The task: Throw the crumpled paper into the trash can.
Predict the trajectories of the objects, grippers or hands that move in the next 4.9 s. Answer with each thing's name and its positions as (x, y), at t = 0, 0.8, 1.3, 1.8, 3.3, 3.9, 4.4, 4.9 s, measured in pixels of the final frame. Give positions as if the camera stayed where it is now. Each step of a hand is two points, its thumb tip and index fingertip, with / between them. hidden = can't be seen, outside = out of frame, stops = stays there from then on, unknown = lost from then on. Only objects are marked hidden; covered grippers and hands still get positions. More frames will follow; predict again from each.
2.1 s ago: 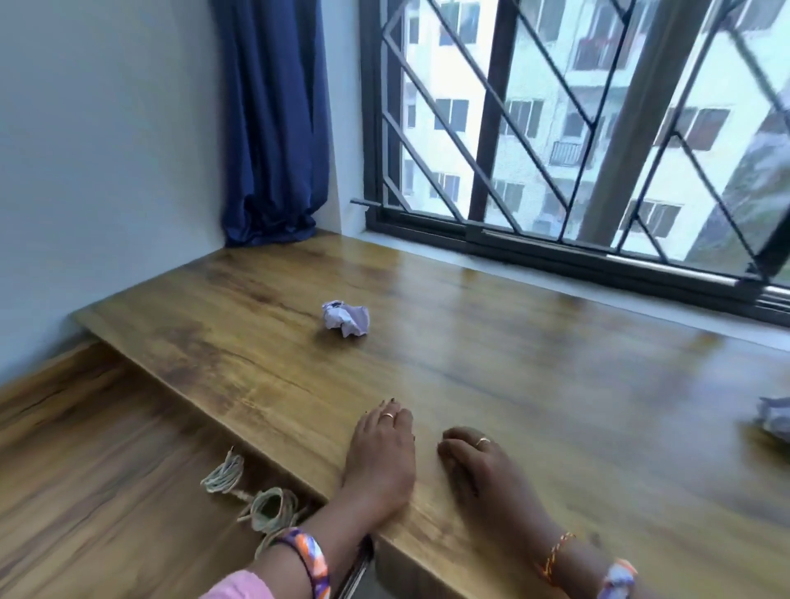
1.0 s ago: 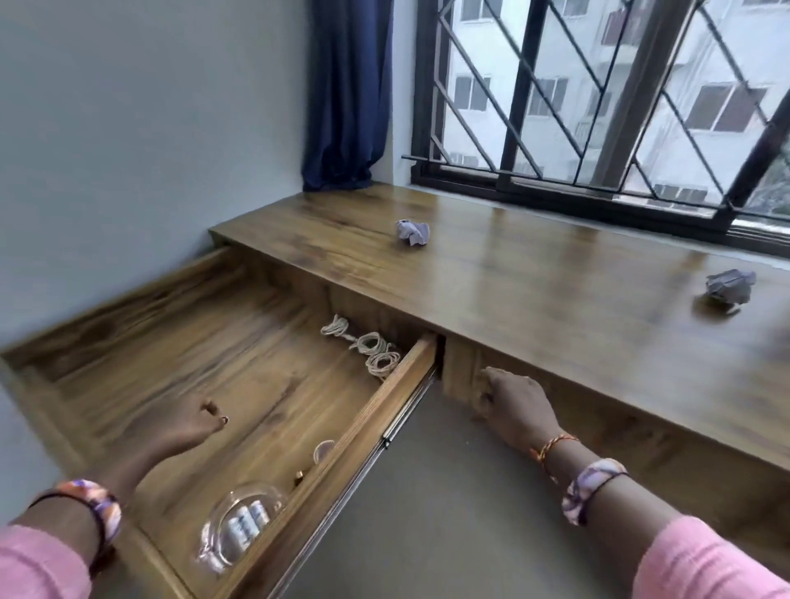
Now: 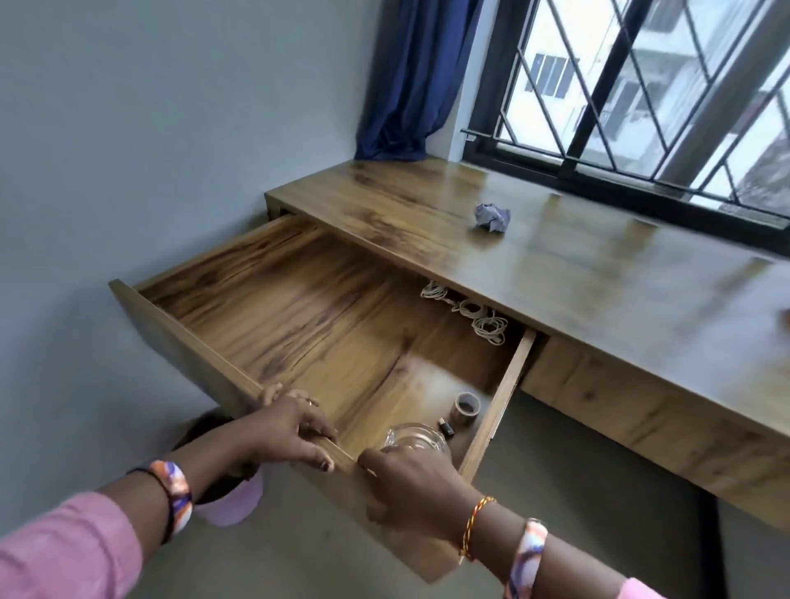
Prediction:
wooden drawer: (321, 346) (375, 286) (404, 283) stops
crumpled paper ball: (491, 217) (491, 217) (491, 217) (519, 231) (613, 312) (274, 354) (190, 398) hidden
crumpled paper ball: outside outside outside outside (647, 293) (377, 316) (211, 367) hidden
left hand: (336, 470)/(342, 446) (446, 307)/(455, 284) (458, 294)/(467, 274) (536, 239)/(523, 226) (658, 295)/(633, 300) (257, 332)/(261, 334) (108, 393)/(125, 402) (58, 571)/(68, 558)
right hand: (364, 493)/(363, 458) (502, 338)/(498, 305) (505, 326)/(500, 311) (595, 284)/(582, 281) (655, 291)/(647, 283) (378, 323)/(359, 294) (207, 377)/(207, 345) (219, 491)/(215, 485)

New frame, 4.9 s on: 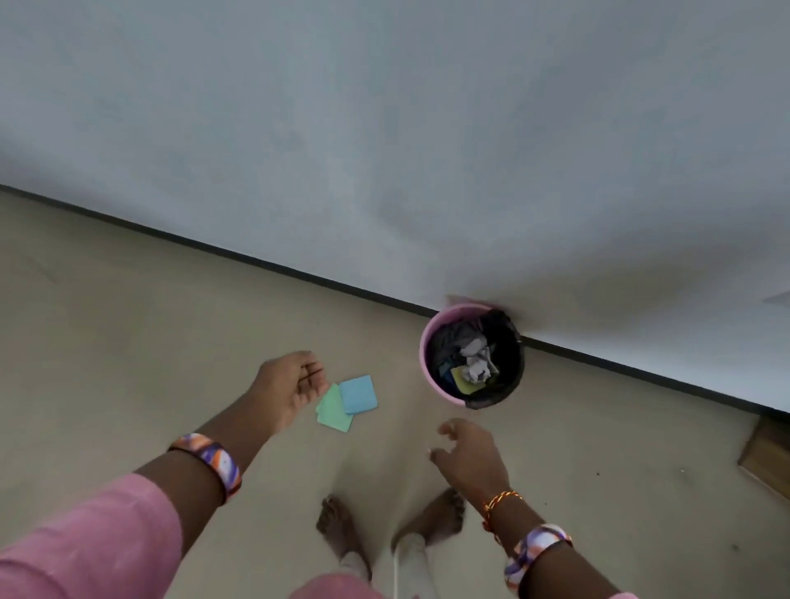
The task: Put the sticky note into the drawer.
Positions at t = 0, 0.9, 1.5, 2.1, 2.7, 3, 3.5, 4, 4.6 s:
blue sticky notes: (358, 394) (345, 404) (333, 372) (720, 389) hidden hidden hidden hidden hidden
green sticky notes: (333, 410) (348, 428) (359, 379) (649, 448) hidden hidden hidden hidden hidden
left hand: (311, 357)/(317, 364) (334, 401)/(325, 405) (325, 373)/(327, 363) (719, 391)/(748, 355) unknown
right hand: (428, 450)/(435, 429) (353, 402)/(367, 379) (345, 378)/(347, 371) (779, 462)/outside unknown

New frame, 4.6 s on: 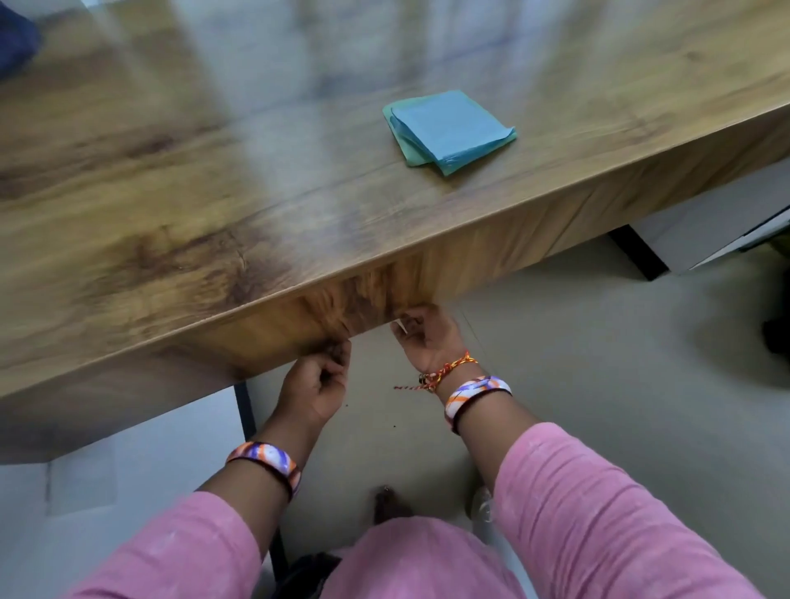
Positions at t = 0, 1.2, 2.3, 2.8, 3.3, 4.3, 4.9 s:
wooden drawer: (333, 309) (345, 373) (304, 391) (336, 459) (360, 559) outside (541, 544)
left hand: (349, 372)/(342, 331) (358, 446)/(349, 406) (420, 504)/(410, 487) outside outside outside outside
right hand: (405, 322)/(409, 308) (427, 404)/(423, 363) (552, 448)/(512, 430) outside/(639, 594) outside outside outside

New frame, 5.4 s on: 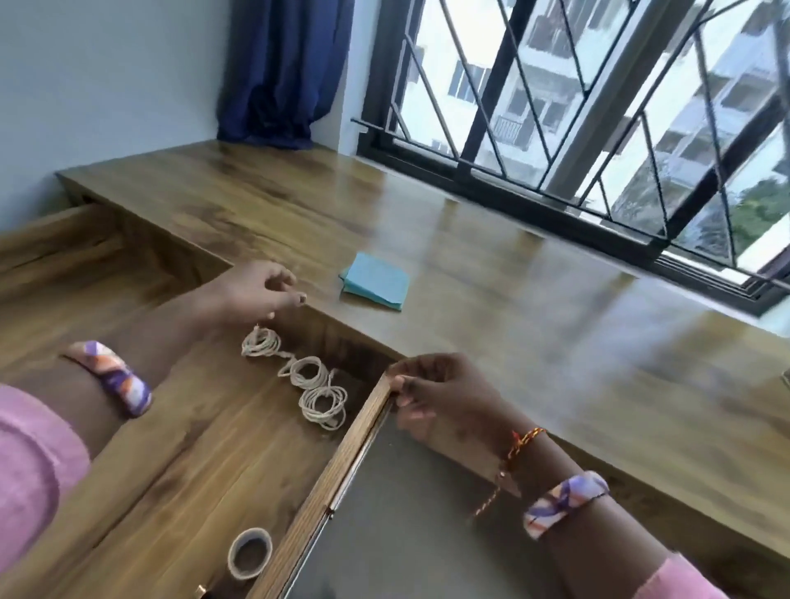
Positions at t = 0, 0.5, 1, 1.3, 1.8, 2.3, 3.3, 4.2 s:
wooden drawer: (160, 426) (160, 426) (160, 426) (160, 426) (160, 426) (160, 426) (141, 427) (181, 346)
blue sticky notes: (377, 279) (387, 293) (260, 338) (17, 536) outside outside stops
green sticky notes: hidden (410, 300) (338, 305) (228, 404) (96, 498) outside outside outside
left hand: (305, 299)/(299, 287) (392, 295)/(362, 267) (251, 336)/(249, 319) outside outside outside outside (228, 309)/(141, 335)
right hand: (393, 381)/(388, 375) (437, 324)/(433, 322) (357, 308)/(347, 300) (254, 395)/(242, 383) (135, 480)/(135, 457) (6, 465)/(36, 439) (40, 552)/(41, 510) (296, 425)/(283, 385)

